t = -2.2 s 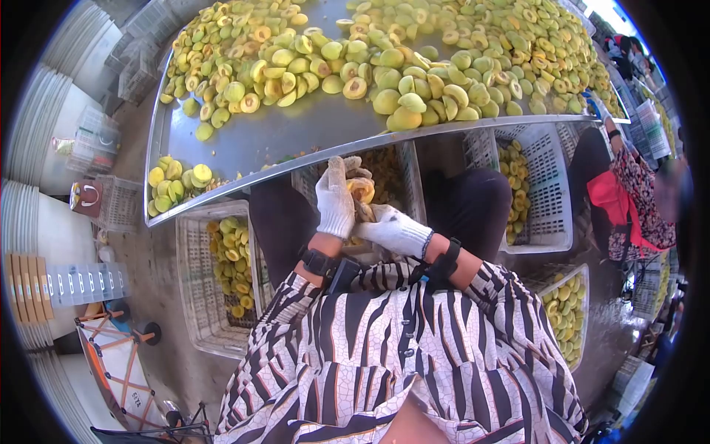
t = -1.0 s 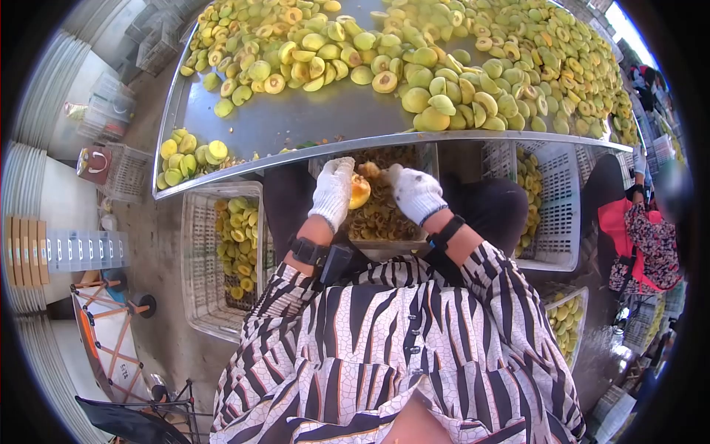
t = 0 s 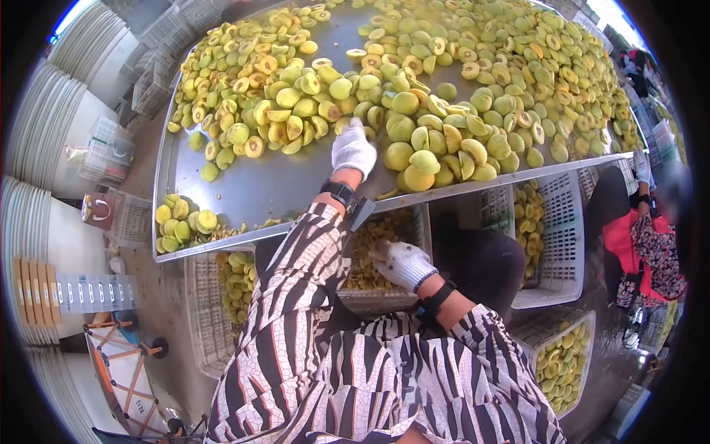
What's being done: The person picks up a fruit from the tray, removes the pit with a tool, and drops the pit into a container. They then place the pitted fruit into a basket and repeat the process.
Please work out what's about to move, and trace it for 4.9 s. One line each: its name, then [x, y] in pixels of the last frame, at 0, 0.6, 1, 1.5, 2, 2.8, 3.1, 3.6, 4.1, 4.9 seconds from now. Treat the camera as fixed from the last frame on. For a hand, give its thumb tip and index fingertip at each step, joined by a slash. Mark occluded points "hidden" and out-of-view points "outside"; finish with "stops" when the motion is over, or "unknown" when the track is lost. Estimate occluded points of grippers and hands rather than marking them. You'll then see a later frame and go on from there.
pitting tool: [377, 254] [364, 247] [366, 267] [370, 278] [373, 267] [367, 286] [368, 284] [375, 257] [393, 251] [386, 259]
yellow-green peach half: [364, 131] [342, 238] [347, 253] [356, 267] [360, 261] [358, 273] [355, 264] [284, 251] [240, 262] hidden
left hand: [374, 142]/[356, 127] [312, 207]/[341, 212] [312, 222]/[345, 226] [327, 233]/[361, 248] [320, 232]/[356, 237] [339, 234]/[361, 254] [336, 229]/[355, 244] [251, 235]/[274, 233] [226, 246]/[233, 241] [367, 169]/[359, 152]
right hand: [376, 263]/[384, 251] [361, 260]/[372, 250] [363, 280]/[372, 270] [367, 295]/[376, 282] [366, 285]/[370, 271] [361, 309]/[369, 308] [369, 299]/[374, 285] [378, 262]/[382, 257] [390, 260]/[398, 256] [386, 272]/[392, 262]

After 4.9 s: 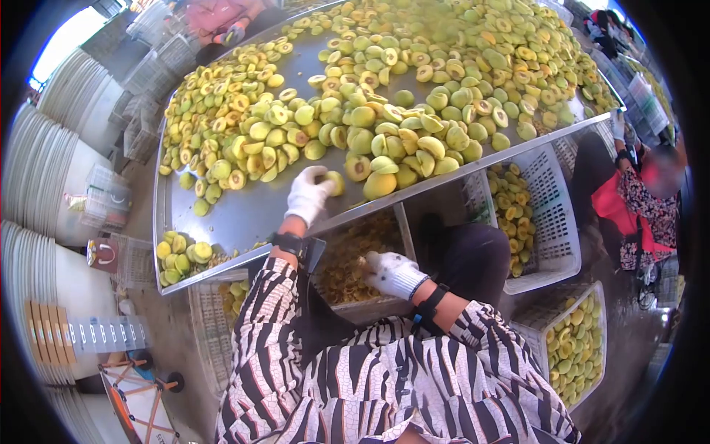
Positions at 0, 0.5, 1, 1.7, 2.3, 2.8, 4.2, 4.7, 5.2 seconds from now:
pitting tool: [364, 263] [361, 248] [377, 247] [365, 250] [369, 268] [349, 278] [338, 304] [436, 156] [441, 122]
yellow-green peach half: [332, 183] [319, 169] [338, 168] [354, 251] [324, 259] [328, 268] [334, 290] [194, 251] hidden
left hand: [333, 183]/[325, 169] [325, 177]/[305, 163] [336, 166]/[335, 157] [345, 240]/[355, 222] [309, 237]/[323, 228] [298, 243]/[324, 244] [337, 260]/[349, 282] [198, 245]/[186, 238] [234, 161]/[228, 160]
right hand: [364, 275]/[371, 266] [353, 260]/[363, 251] [366, 256]/[375, 248] [353, 262]/[359, 246] [370, 282]/[375, 276] [345, 293]/[353, 279] [342, 317]/[350, 322] [424, 166]/[429, 155] [431, 126]/[442, 125]

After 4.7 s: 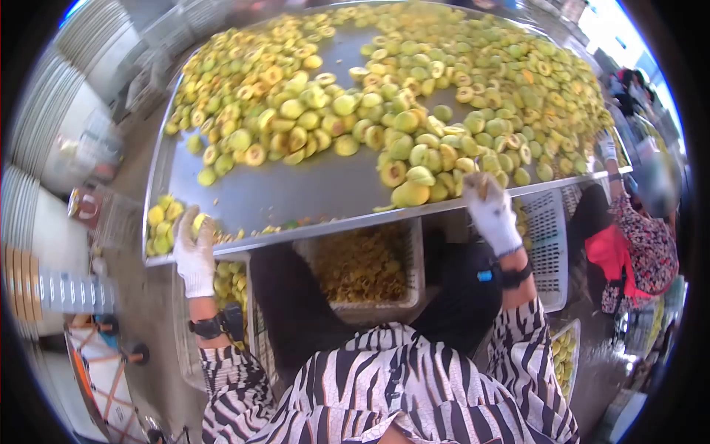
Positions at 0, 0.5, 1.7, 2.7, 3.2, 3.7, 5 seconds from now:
pitting tool: [479, 181] [479, 148] [360, 67] [315, 68] [290, 80] [310, 118] [374, 270]
heap of peach halves: [361, 128] [366, 130] [338, 141] [309, 161] [307, 170] [302, 175] [319, 178]
left hand: [208, 221]/[193, 209] [258, 134]/[249, 132] [318, 88]/[310, 85] [245, 101]/[239, 91] [275, 103]/[269, 100] [281, 145]/[278, 140] [292, 231]/[313, 217]
right hand: [468, 188]/[471, 178] [471, 149]/[478, 149] [357, 76]/[366, 69] [315, 77]/[320, 69] [291, 90]/[289, 79] [309, 128]/[310, 123] [359, 288]/[369, 262]

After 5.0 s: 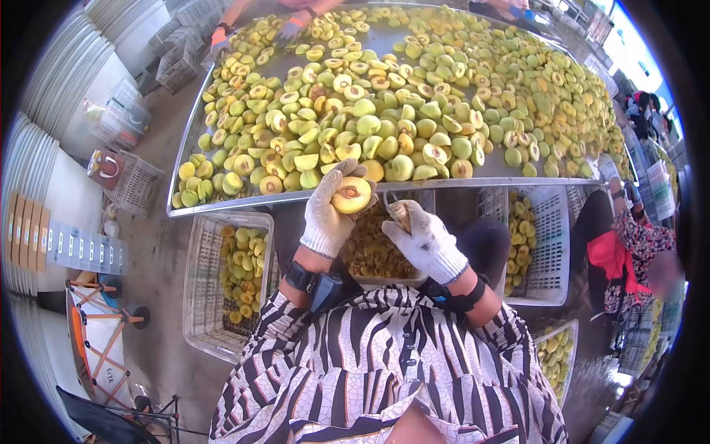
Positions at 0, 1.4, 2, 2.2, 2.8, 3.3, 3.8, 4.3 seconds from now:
pitting tool: [398, 213] [389, 223] [390, 215] [375, 221] [371, 224] [375, 234] [375, 246] [382, 240]
yellow peach half: [351, 195] [367, 224] [344, 205] [347, 207] [362, 209] [372, 216] [373, 225] hidden
left hand: [332, 172]/[350, 164] [345, 184]/[374, 202] [327, 180]/[345, 183] [332, 183]/[348, 185] [346, 183]/[362, 189] [370, 184]/[383, 200] [365, 189]/[386, 209] [221, 213]/[216, 210]
right hand: [385, 226]/[394, 208] [377, 229]/[379, 216] [385, 218]/[393, 210] [370, 234]/[381, 225] [369, 238]/[376, 227] [366, 252]/[371, 254] [370, 265]/[371, 267] [376, 255]/[384, 253]

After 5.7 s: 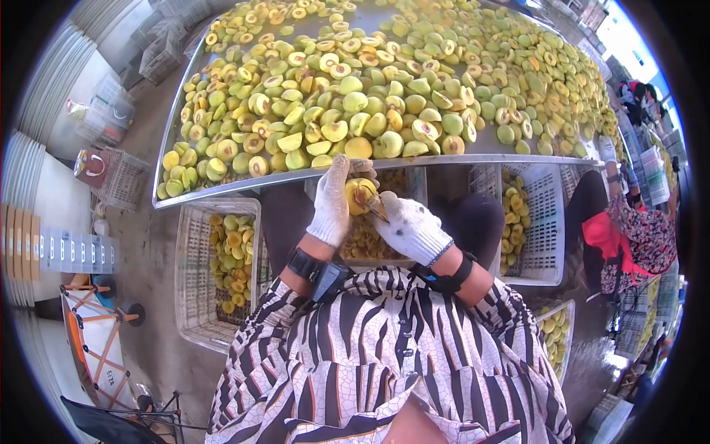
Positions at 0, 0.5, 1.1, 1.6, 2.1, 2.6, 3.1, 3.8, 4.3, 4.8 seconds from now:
pitting tool: [376, 208] [377, 220] [369, 223] [371, 220] [375, 226] [371, 217] [349, 195] [359, 212] [362, 219] [358, 228]
yellow peach half: [359, 195] [368, 202] [362, 203] [368, 204] [213, 196] hidden hidden hidden hidden hidden
yellow-green peach half: [259, 165] [259, 165] [259, 165] [259, 165] [259, 165] [259, 167] [306, 177] [340, 194] [346, 203] [352, 212]
left hand: [337, 155]/[365, 168] [356, 160]/[376, 184] [350, 164]/[370, 190] [354, 161]/[378, 191] [227, 188]/[220, 183] [260, 169]/[256, 160] [288, 160]/[312, 160] [323, 175]/[333, 169] [332, 179]/[350, 177] [344, 182]/[361, 193]
right hand: [376, 220]/[384, 210] [376, 234]/[382, 224] [364, 235]/[369, 230] [369, 239]/[366, 244] [375, 241]/[385, 234] [368, 225]/[375, 217] [341, 207]/[353, 198] [349, 226]/[352, 222] [354, 233]/[359, 223] [353, 245]/[358, 234]

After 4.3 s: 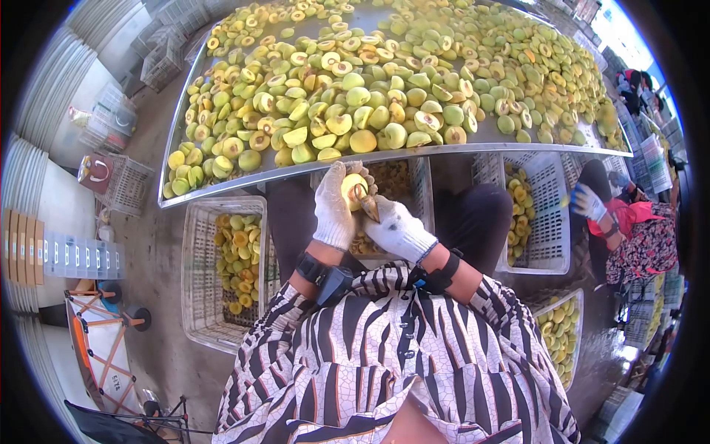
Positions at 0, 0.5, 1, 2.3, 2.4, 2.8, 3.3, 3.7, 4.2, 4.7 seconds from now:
pitting tool: [369, 206] [366, 216] [361, 211] [388, 204] [378, 197] [368, 203] [375, 211] [369, 217] [366, 214] [366, 211]
yellow-green peach half: hidden hidden hidden [255, 152] [276, 156] [348, 190] [366, 197] [364, 203] [363, 195] [365, 193]
left hand: [339, 166]/[357, 165] [351, 169]/[368, 180] [347, 164]/[367, 179] [248, 151]/[253, 139] [256, 155]/[270, 142] [331, 171]/[345, 165] [354, 177]/[364, 176] [354, 180]/[363, 182] [356, 175]/[367, 180] [353, 167]/[369, 176]
right hand: [362, 220]/[367, 212] [362, 233]/[366, 223] [354, 231]/[356, 238] [381, 212]/[388, 207] [370, 208]/[377, 202] [363, 213]/[373, 209] [371, 226]/[379, 217] [366, 229]/[370, 220] [363, 229]/[362, 224] [360, 222]/[365, 226]

